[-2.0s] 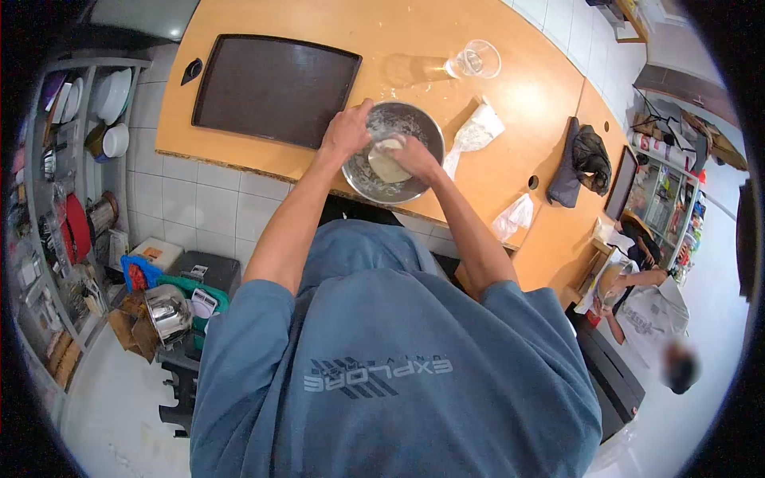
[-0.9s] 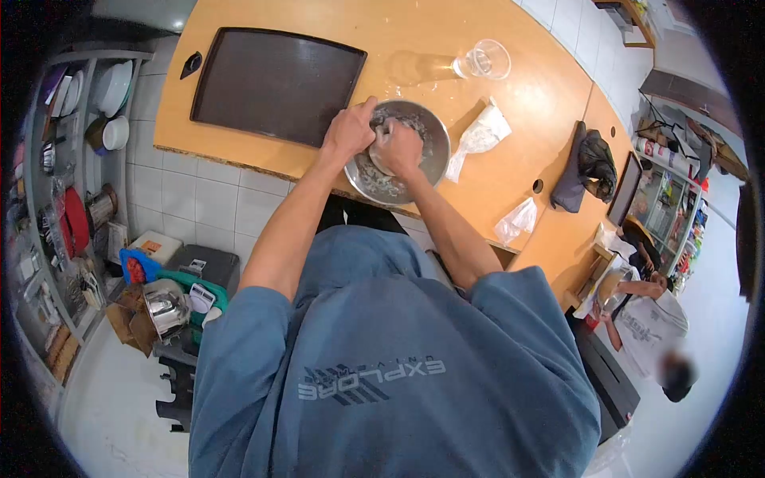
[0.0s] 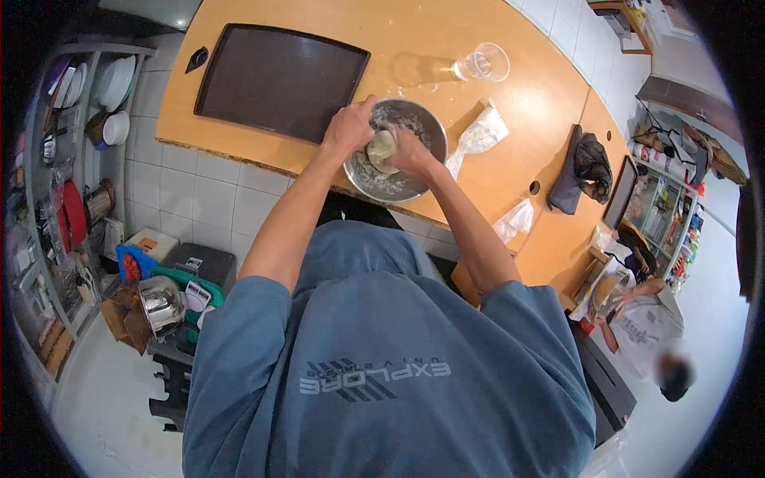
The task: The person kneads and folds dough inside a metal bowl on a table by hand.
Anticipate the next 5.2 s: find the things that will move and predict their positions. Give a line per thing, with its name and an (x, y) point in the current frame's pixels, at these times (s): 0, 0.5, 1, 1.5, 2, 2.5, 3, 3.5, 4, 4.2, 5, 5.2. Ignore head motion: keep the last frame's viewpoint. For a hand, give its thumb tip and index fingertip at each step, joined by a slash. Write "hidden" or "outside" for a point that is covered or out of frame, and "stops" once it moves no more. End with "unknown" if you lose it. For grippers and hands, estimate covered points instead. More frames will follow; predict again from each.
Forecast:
right hand: (384, 156)/(383, 129) (382, 154)/(383, 135) (374, 144)/(384, 142) (381, 116)/(390, 127) (387, 123)/(391, 134) (368, 149)/(381, 143) (365, 146)/(374, 139) (377, 134)/(382, 133) (384, 158)/(390, 136) (386, 165)/(378, 139) (372, 146)/(383, 143) (365, 149)/(374, 147)

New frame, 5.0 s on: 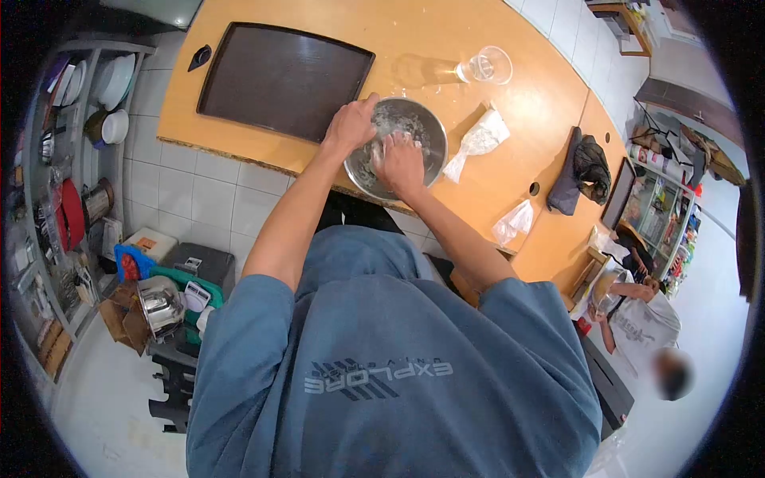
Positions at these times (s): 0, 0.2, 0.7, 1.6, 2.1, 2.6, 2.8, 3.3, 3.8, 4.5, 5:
right hand: (376, 147)/(387, 144) (369, 150)/(378, 148) (367, 137)/(376, 129) (384, 154)/(376, 131) (380, 133)/(388, 137) (365, 148)/(374, 146) (364, 143)/(372, 137) (383, 158)/(388, 139) (388, 156)/(389, 140) (381, 163)/(371, 144) (374, 155)/(381, 144)

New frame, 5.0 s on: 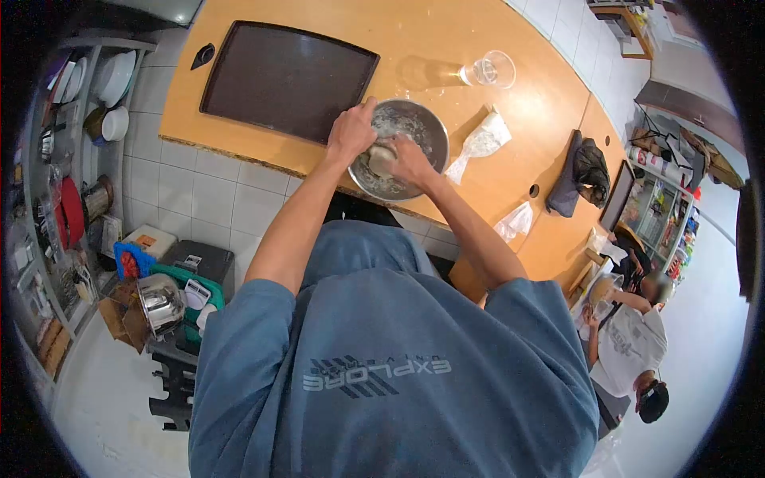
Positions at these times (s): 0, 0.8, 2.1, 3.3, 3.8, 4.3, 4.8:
right hand: (378, 156)/(385, 145) (369, 142)/(376, 136) (381, 156)/(382, 141) (372, 139)/(379, 132) (374, 167)/(390, 138) (380, 160)/(381, 148) (382, 148)/(386, 131)

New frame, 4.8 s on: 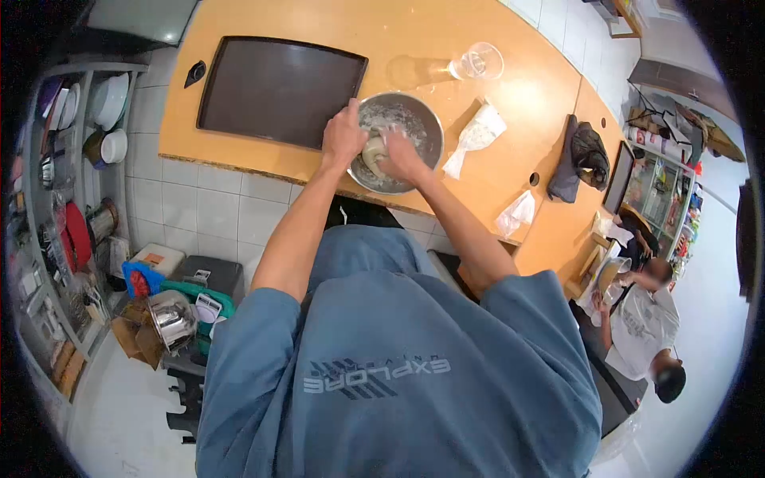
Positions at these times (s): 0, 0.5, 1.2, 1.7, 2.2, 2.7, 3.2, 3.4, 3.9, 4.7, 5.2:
round metal mixing bowl: (393, 142) (393, 142) (394, 144) (393, 143) (394, 148) (394, 142) (395, 143) (393, 147) (389, 164) (391, 159) (392, 152)
right hand: (378, 149)/(380, 132) (369, 138)/(371, 137) (376, 134)/(379, 127) (377, 161)/(386, 136) (371, 147)/(376, 144) (367, 128)/(374, 125) (374, 163)/(383, 134) (382, 155)/(395, 132) (372, 155)/(381, 150) (376, 139)/(391, 126) (380, 155)/(396, 127)

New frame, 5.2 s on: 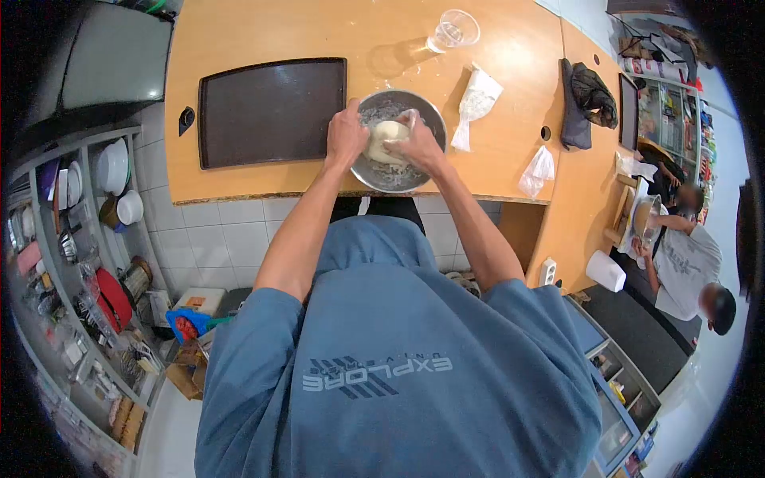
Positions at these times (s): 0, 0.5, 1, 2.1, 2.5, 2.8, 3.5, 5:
right hand: (384, 147)/(393, 116) (375, 130)/(387, 126) (379, 115)/(385, 115) (367, 144)/(375, 135) (383, 154)/(383, 134) (387, 165)/(385, 131) (383, 133)/(387, 124) (377, 125)/(383, 123)

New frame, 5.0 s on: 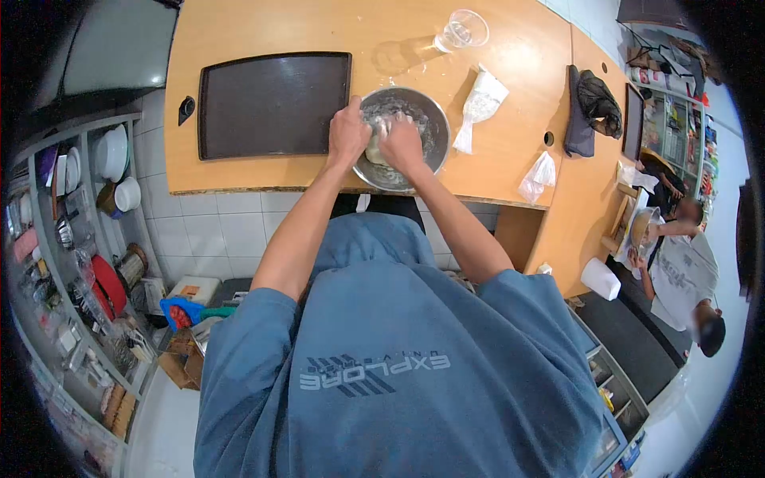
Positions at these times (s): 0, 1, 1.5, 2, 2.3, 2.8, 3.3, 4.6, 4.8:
right hand: (379, 123)/(386, 121) (386, 167)/(383, 145) (383, 142)/(388, 136) (380, 125)/(396, 126) (379, 124)/(388, 121) (399, 105)/(397, 117) (376, 139)/(385, 135) (388, 150)/(388, 139) (380, 139)/(394, 125)

